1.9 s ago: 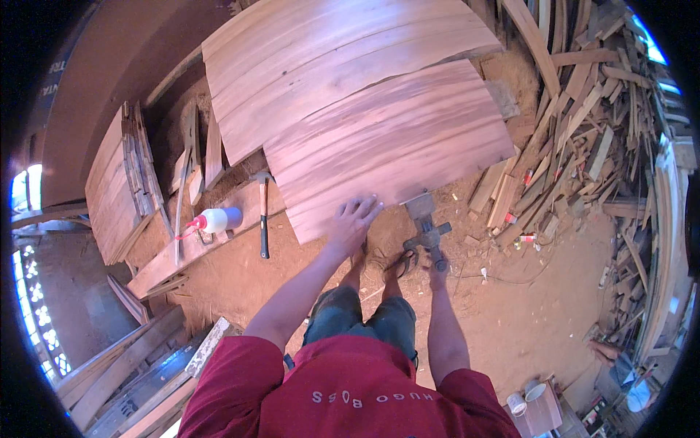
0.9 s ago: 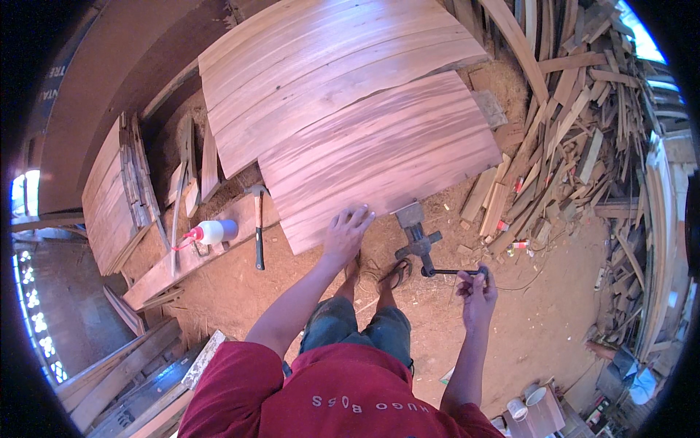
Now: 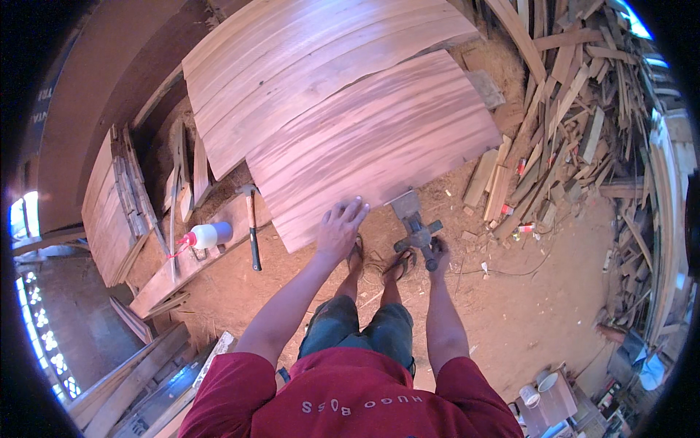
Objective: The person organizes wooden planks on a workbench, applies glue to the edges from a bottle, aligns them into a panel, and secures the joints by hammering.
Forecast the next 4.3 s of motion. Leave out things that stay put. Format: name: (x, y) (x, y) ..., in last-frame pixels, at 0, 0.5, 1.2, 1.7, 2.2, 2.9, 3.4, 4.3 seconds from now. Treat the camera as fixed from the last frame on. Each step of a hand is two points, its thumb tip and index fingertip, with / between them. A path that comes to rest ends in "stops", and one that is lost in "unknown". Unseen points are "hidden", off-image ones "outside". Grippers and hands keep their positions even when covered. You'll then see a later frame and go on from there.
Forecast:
claw hammer with wooden handle and black grip: (252, 222) (252, 222) (252, 222) (252, 222) (252, 222) (255, 220) (259, 214) (225, 278)
metal bar clamp crank handle: (433, 254) (404, 267) (408, 279) (422, 280) (438, 273) (442, 268) (404, 255) (404, 255)
left hand: (355, 226)/(366, 205) (350, 227)/(361, 207) (351, 223)/(365, 204) (350, 224)/(364, 203) (353, 224)/(365, 204) (266, 256)/(255, 251) (284, 252)/(286, 250) (328, 215)/(336, 218)
right hand: (437, 240)/(434, 237) (376, 280)/(380, 271) (384, 306)/(378, 302) (424, 302)/(409, 302) (441, 282)/(444, 293) (447, 273)/(455, 274) (304, 251)/(310, 238) (212, 278)/(206, 272)

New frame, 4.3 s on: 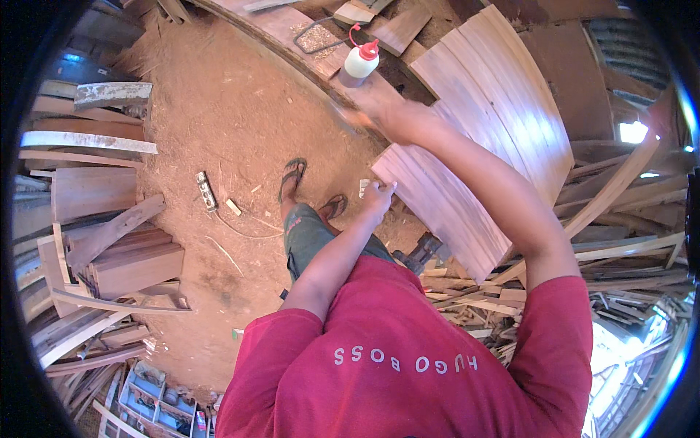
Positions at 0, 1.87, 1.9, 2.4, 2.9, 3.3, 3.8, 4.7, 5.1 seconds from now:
claw hammer with wooden handle and black grip: (359, 118) (389, 155) (394, 164) (458, 246) (476, 241) (478, 241) (470, 211) (516, 198) (539, 130)
left hand: (396, 184)/(389, 188) (388, 192)/(385, 196) (386, 196)/(382, 200) (272, 173)/(268, 173) (337, 178)/(325, 177) (312, 175)/(299, 175) (421, 99)/(413, 104) (439, 23)/(426, 26) (466, 9)/(456, 8)
right hand: (369, 110)/(363, 94) (403, 178)/(401, 172) (409, 191)/(404, 183) (440, 268)/(440, 258) (454, 263)/(458, 251) (459, 258)/(462, 252) (446, 234)/(443, 238) (492, 199)/(489, 204) (524, 136)/(525, 141)

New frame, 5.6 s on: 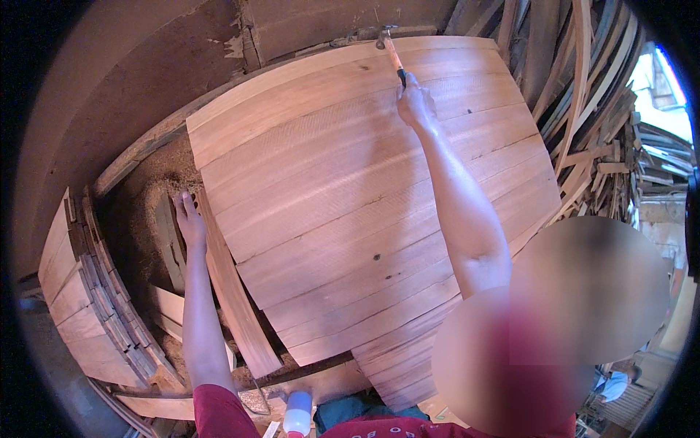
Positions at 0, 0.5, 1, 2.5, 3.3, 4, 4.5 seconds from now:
claw hammer with wooden handle and black grip: (395, 59) (378, 86) (298, 123) (263, 138) (465, 41) (392, 174) (310, 217)
left hand: (180, 196)/(180, 192) (186, 165)/(188, 167) (185, 139)/(195, 154) (194, 155)/(199, 169) (202, 169)/(199, 169) (213, 206)/(211, 203) (221, 217)/(219, 210)
right hand: (395, 83)/(402, 78) (388, 117)/(392, 108) (320, 158)/(323, 142) (291, 175)/(288, 147) (456, 71)/(457, 67) (404, 218)/(408, 202) (346, 258)/(341, 231)

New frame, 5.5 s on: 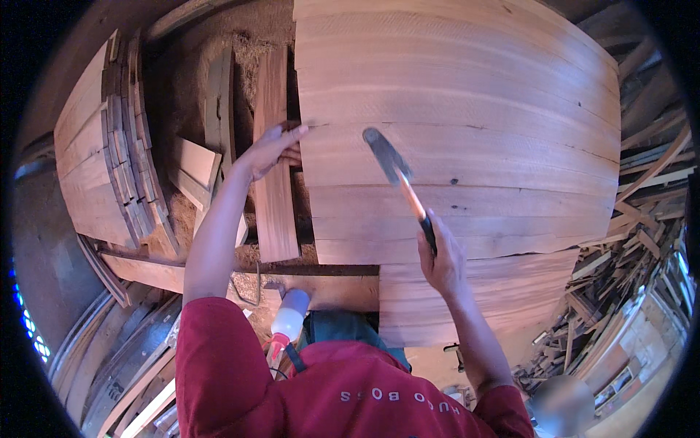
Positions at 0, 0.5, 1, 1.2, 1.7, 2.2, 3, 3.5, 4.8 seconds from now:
claw hammer with wooden handle and black grip: (407, 191) (390, 214) (390, 193) (388, 151) (374, 125) (379, 137) (398, 258) (389, 281) (473, 320)
metal bar clamp crank handle: (454, 349) (454, 349) (454, 349) (454, 349) (454, 349) (454, 349) (454, 349) (454, 349) (440, 330)
left hand: (307, 126)/(305, 131) (312, 152)/(310, 167) (307, 143)/(309, 161) (311, 149)/(311, 161) (304, 156)/(314, 174) (302, 158)/(313, 177) (304, 160)/(311, 179) (297, 156)/(303, 172) (447, 338)/(473, 325)
right hand: (421, 234)/(434, 209) (408, 253)/(416, 229) (406, 239)/(418, 214) (402, 201)/(412, 174) (400, 178)/(408, 147) (401, 191)/(409, 162) (409, 288)/(418, 269) (404, 316)/(415, 298) (435, 332)/(449, 328)

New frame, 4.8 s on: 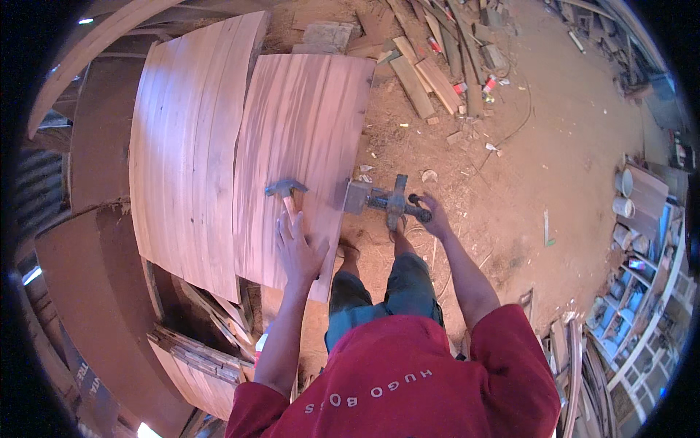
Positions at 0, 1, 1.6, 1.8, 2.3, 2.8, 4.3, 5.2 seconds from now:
claw hammer with wooden handle and black grip: (291, 212) (295, 226) (294, 207) (296, 206) (295, 205) (293, 208) outside (238, 19)
metal bar clamp crank handle: (419, 207) (419, 228) (416, 241) (415, 243) (413, 244) (411, 253) (249, 56) (249, 56)
left hand: (324, 239)/(299, 211) (326, 216)/(289, 176) (329, 213)/(290, 174) (330, 212)/(291, 174) (328, 212)/(291, 174) (309, 202)/(289, 175) (287, 32)/(297, 33) (213, 30)/(209, 29)
right hand: (416, 215)/(420, 194) (402, 255)/(402, 254) (411, 272)/(410, 274) (414, 273)/(412, 274) (416, 273)/(413, 273) (415, 270)/(412, 276) outside outside/(252, 0)

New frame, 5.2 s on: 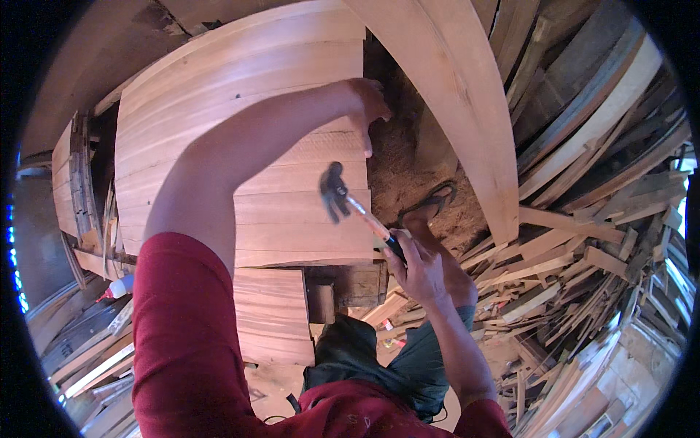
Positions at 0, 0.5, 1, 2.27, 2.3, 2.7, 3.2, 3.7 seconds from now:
claw hammer with wooden handle and black grip: (365, 217) (347, 218) (347, 198) (346, 239) (343, 241) (324, 252) (334, 218) (346, 272)
left hand: (364, 152)/(384, 116) (361, 153)/(389, 116) (359, 149)/(383, 116) (357, 198)/(379, 164) (357, 198)/(378, 164) (379, 192)/(370, 167) (386, 191)/(372, 166) (362, 211)/(382, 173)
right hand: (391, 252)/(397, 234) (378, 244)/(382, 218) (372, 239)/(378, 213) (368, 278)/(373, 257) (366, 281)/(371, 260) (354, 280)/(359, 260) (356, 262)/(363, 241) (362, 301)/(372, 280)

